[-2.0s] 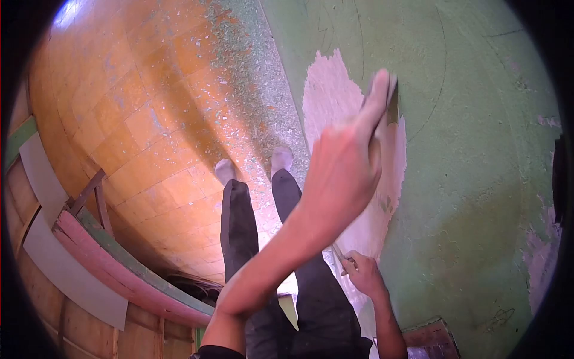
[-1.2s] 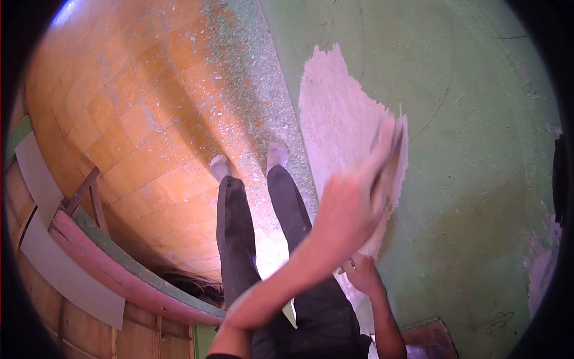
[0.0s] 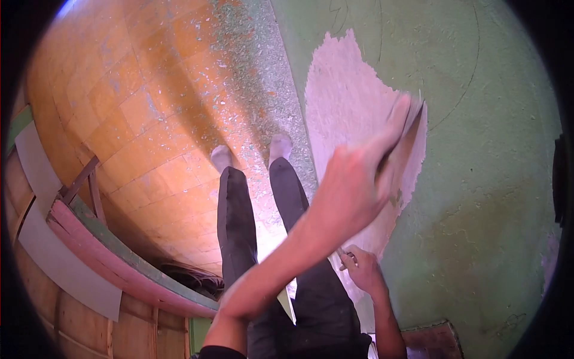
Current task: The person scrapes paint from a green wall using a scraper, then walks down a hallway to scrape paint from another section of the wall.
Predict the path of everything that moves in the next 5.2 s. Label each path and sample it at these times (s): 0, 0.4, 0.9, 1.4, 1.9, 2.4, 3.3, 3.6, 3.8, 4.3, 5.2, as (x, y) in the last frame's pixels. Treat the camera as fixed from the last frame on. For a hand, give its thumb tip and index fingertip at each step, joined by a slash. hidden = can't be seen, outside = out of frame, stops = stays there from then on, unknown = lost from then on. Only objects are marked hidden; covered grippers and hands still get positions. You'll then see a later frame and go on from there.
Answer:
metal scraper with black and yellow handle: (380, 165) (378, 177) (379, 172) (381, 166) (391, 126) (382, 133) (376, 210) (375, 207) (371, 175) (378, 190) (380, 152)
left hand: (376, 159)/(403, 94) (376, 179)/(402, 117) (372, 179)/(399, 118) (376, 167)/(398, 109) (396, 124)/(394, 64) (403, 140)/(376, 74) (375, 215)/(398, 153) (369, 212)/(399, 148) (368, 185)/(402, 116) (380, 186)/(409, 122) (372, 150)/(403, 76)

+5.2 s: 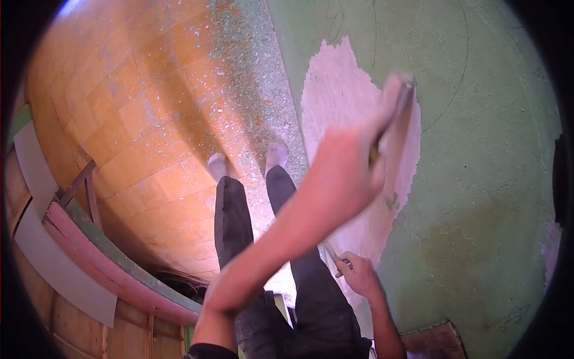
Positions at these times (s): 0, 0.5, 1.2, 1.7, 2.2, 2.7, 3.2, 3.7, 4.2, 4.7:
metal scraper with black and yellow handle: (374, 153) (374, 202) (365, 71) (375, 147) (373, 102) (373, 164) (376, 199) (357, 164) (372, 156) (377, 199)
small scraper with slim handle: (335, 258) (339, 269) (333, 257) (338, 258) (336, 256) (336, 259) (340, 269) (336, 257) (336, 260) (340, 272)
left hand: (366, 151)/(395, 79) (372, 171)/(403, 104) (361, 93)/(383, 19) (375, 136)/(402, 59) (366, 116)/(389, 36) (369, 161)/(398, 90) (375, 177)/(399, 105) (363, 163)/(388, 97) (371, 158)/(385, 93) (377, 168)/(393, 96)

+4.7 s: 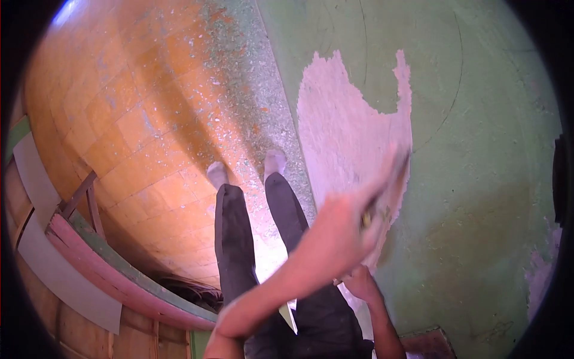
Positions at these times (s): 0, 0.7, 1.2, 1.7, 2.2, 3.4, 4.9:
metal scraper with black and yellow handle: (367, 218) (351, 186) (357, 157) (358, 212) (359, 190) (368, 193) (364, 141)
small scraper with slim handle: (338, 278) (333, 266) (333, 265) (337, 274) (336, 267) (339, 274) (332, 268)
left hand: (368, 188)/(384, 116) (349, 184)/(376, 119) (357, 159)/(366, 98) (356, 195)/(386, 133) (359, 178)/(379, 111) (362, 186)/(391, 121) (353, 148)/(371, 79)

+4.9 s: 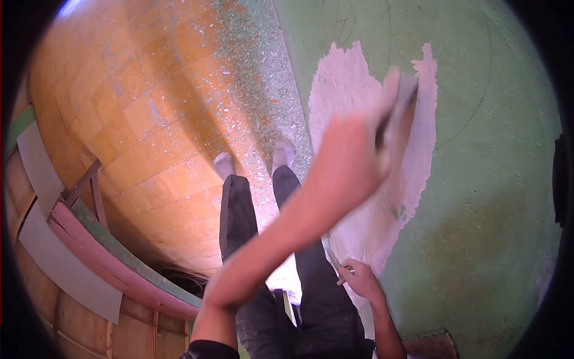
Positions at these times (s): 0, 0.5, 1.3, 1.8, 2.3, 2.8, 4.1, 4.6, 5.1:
metal scraper with black and yellow handle: (381, 136) (383, 172) (382, 167) (379, 189) (329, 125) (385, 191) (383, 188) (377, 180) (369, 174)
left hand: (371, 143)/(390, 74) (376, 170)/(401, 104) (375, 166)/(400, 103) (376, 177)/(398, 112) (359, 103)/(339, 69) (395, 193)/(389, 123) (391, 186)/(396, 124) (384, 181)/(391, 116) (367, 171)/(386, 108)

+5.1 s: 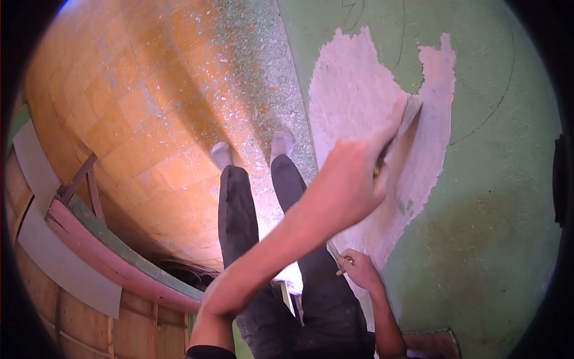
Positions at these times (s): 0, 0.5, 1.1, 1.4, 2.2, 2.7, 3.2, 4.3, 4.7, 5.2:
metal scraper with black and yellow handle: (378, 167) (393, 112) (386, 137) (387, 161) (392, 103) (384, 146) (384, 171) (358, 106) (379, 133) (380, 167)
left hand: (377, 164)/(398, 98) (383, 137)/(400, 64) (374, 145)/(397, 75) (381, 162)/(406, 90) (393, 117)/(407, 39) (382, 149)/(413, 78) (389, 165)/(415, 97) (392, 112)/(367, 66) (373, 140)/(404, 65) (371, 173)/(409, 100)

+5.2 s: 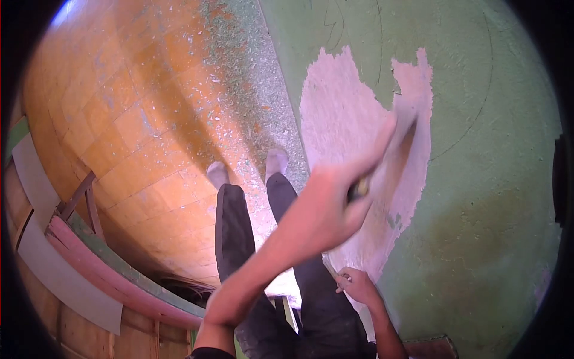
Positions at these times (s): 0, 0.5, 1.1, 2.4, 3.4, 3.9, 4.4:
metal scraper with black and yellow handle: (361, 188) (360, 186) (359, 187) (349, 182) (353, 174) (357, 169) (353, 200)
left hand: (354, 193)/(389, 119) (355, 177)/(385, 113) (359, 183)/(389, 111) (348, 185)/(374, 123) (356, 171)/(380, 107) (360, 155)/(380, 89) (355, 183)/(380, 121)

